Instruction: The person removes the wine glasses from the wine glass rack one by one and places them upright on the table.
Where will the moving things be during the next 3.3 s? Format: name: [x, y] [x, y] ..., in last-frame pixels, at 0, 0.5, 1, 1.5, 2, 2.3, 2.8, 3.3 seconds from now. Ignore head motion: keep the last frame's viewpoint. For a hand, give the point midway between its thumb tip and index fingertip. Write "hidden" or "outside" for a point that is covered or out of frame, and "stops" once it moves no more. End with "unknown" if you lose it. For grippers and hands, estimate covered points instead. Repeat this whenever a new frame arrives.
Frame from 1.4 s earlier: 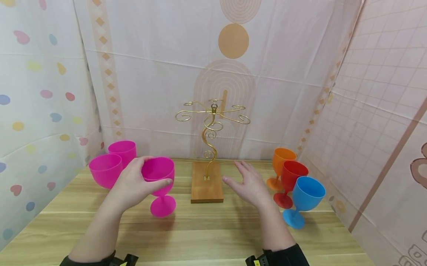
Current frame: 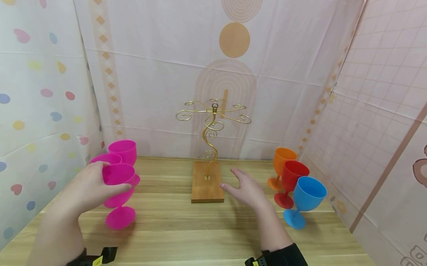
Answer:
pink plastic wine glass: [119, 195] [108, 198] [99, 201] stops
left hand: [115, 175] [104, 180] [94, 182] [93, 184] [91, 183] [91, 180] [83, 159] [112, 149]

